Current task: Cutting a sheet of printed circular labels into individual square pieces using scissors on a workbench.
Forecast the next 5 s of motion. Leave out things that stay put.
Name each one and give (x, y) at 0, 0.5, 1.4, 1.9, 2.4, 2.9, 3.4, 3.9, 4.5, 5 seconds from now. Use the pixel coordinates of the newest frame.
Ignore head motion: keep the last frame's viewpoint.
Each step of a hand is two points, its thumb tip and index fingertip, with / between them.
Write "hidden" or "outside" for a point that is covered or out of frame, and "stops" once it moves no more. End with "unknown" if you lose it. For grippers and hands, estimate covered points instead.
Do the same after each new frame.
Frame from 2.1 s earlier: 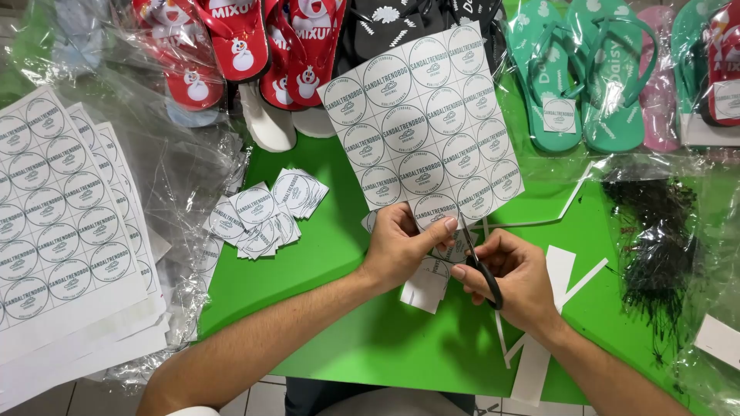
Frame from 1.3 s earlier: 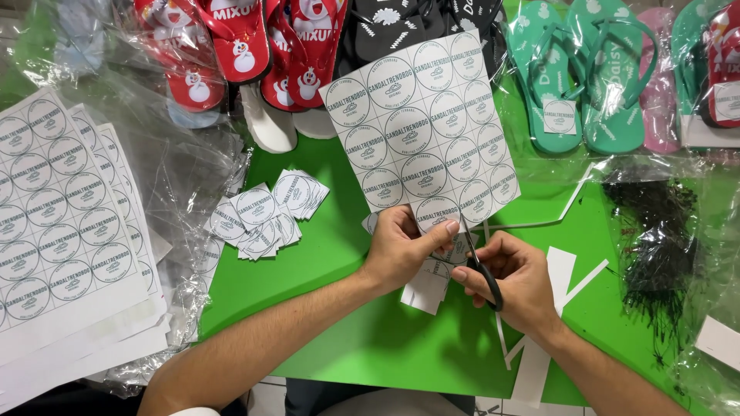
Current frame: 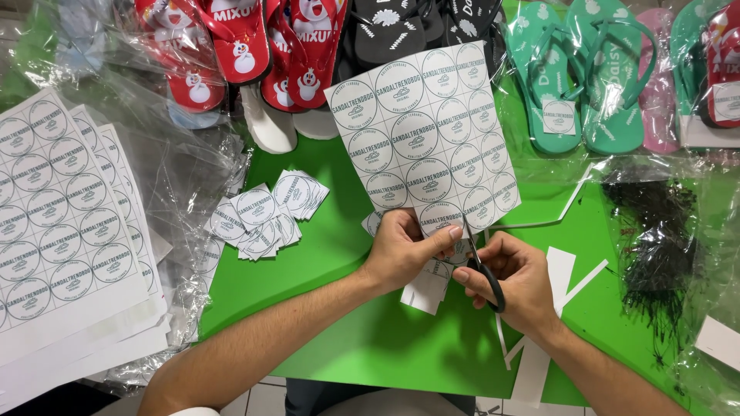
sheet of printed circular labels: (424, 139) (423, 138) (430, 141) (434, 145) (436, 149) (444, 153) (447, 154) (450, 157) (452, 156) (458, 151)
left hand: (458, 229)/(451, 242) (457, 230)/(450, 241) (456, 233)/(448, 243) (462, 234)/(451, 246) (468, 233)/(453, 249) (471, 234)/(456, 252) (470, 236)/(460, 239) (470, 239)/(458, 232) (469, 245)/(459, 238) (469, 245)/(461, 238)

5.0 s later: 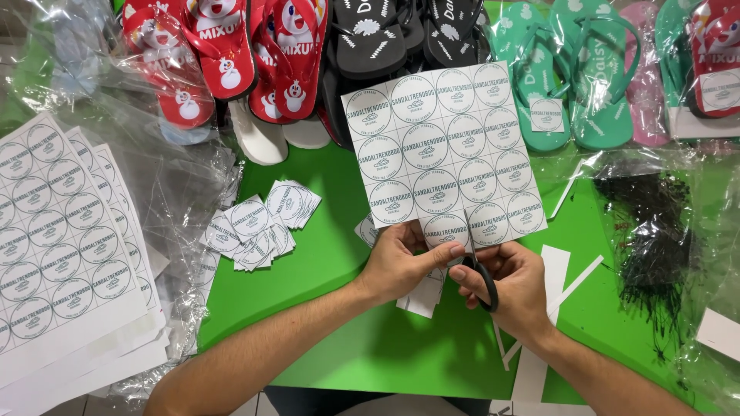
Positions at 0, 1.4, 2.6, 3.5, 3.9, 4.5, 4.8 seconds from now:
sheet of printed circular labels: (444, 155) (449, 170) (457, 143) (432, 136) (450, 139) (460, 168) (442, 203)
black-handled scissors: (475, 261) (488, 273) (485, 277) (484, 264) (522, 237) (563, 221) (560, 220)
left hand: (459, 248)/(452, 241) (379, 221)/(424, 189) (414, 207)/(414, 178) (384, 192)/(386, 171) (422, 222)/(426, 205) (326, 176)/(406, 187) (410, 239)/(425, 229)
right hand: (454, 271)/(470, 265) (459, 269)/(478, 262) (448, 268)/(462, 242) (455, 274)/(478, 249) (490, 247)/(514, 224) (523, 225)/(560, 203) (520, 219)/(554, 197)

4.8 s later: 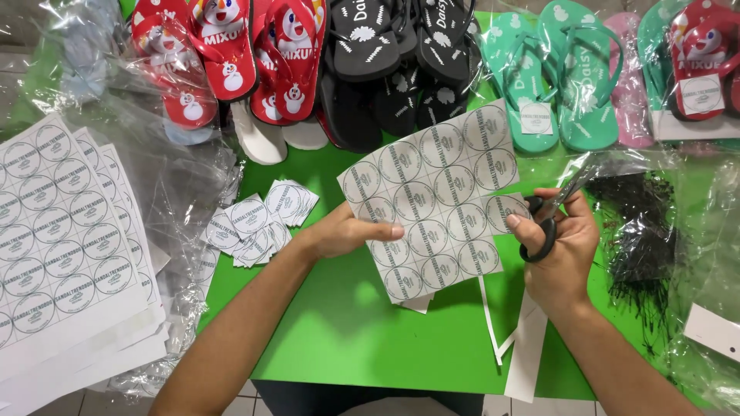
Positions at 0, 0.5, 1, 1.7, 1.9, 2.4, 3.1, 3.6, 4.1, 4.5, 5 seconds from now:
sheet of printed circular labels: (434, 199) (421, 161) (405, 158) (416, 165) (413, 162) (419, 160) stops
black-handled scissors: (547, 215) (510, 233) (488, 243) stops
left hand: (403, 233)/(418, 225) (368, 196)/(374, 178) (359, 186)/(362, 169) (375, 191)/(379, 180) (375, 189)/(380, 179) (390, 192)/(383, 188) (390, 191)/(386, 187) (389, 192)/(385, 187) (390, 192)/(386, 188) (390, 194)/(386, 191) (390, 195)/(385, 195)
right hand: (509, 214)/(542, 194) (489, 238)/(494, 211) (462, 258)/(477, 230) (460, 254)/(473, 224) (463, 250)/(474, 225) (470, 249)/(481, 229) stops

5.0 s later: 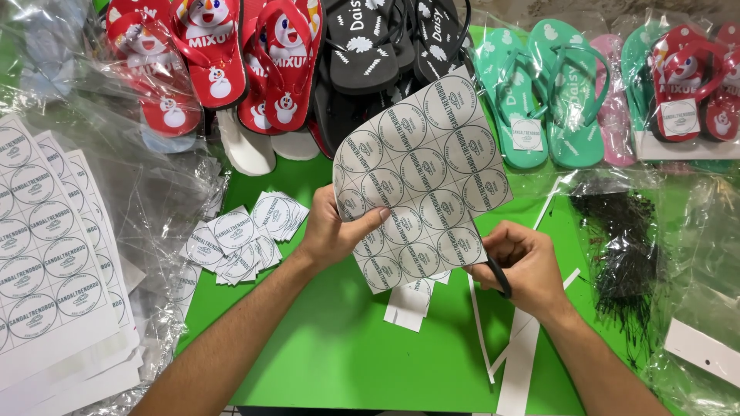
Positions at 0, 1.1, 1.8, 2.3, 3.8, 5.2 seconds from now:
sheet of printed circular labels: (421, 180) (424, 185) (423, 185) (424, 187) (427, 191) (430, 194)

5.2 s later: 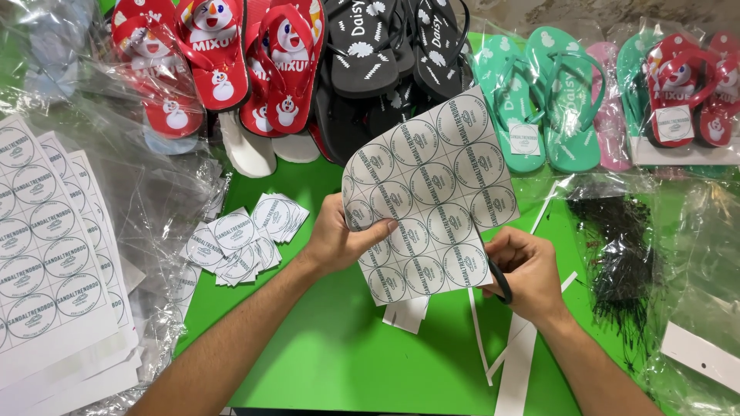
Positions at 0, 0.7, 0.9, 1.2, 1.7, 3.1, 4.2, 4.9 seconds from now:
sheet of printed circular labels: (429, 196) (430, 200) (430, 201) (430, 200) (431, 204) (432, 211) (431, 221) (433, 224)
left hand: (396, 219)/(391, 219) (399, 223)/(394, 222) (402, 223)/(396, 223) (401, 223)/(394, 225) (399, 227)/(393, 227) (401, 230)/(396, 229) (407, 233)/(396, 235) (410, 235)/(397, 236)

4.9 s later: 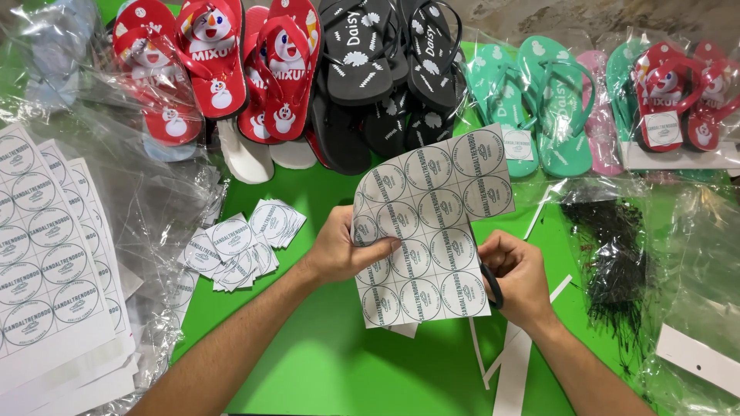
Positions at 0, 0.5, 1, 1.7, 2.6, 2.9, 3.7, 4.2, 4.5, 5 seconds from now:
sheet of printed circular labels: (428, 228) (428, 229) (429, 230) (429, 232) (430, 233) (431, 236) (434, 238) (433, 242) stops
left hand: (406, 238)/(393, 240) (405, 239)/(394, 241) (406, 240)/(398, 240) (406, 242)/(397, 240) (407, 244)/(398, 244) (409, 245)/(400, 245) (409, 248)/(404, 247) stops

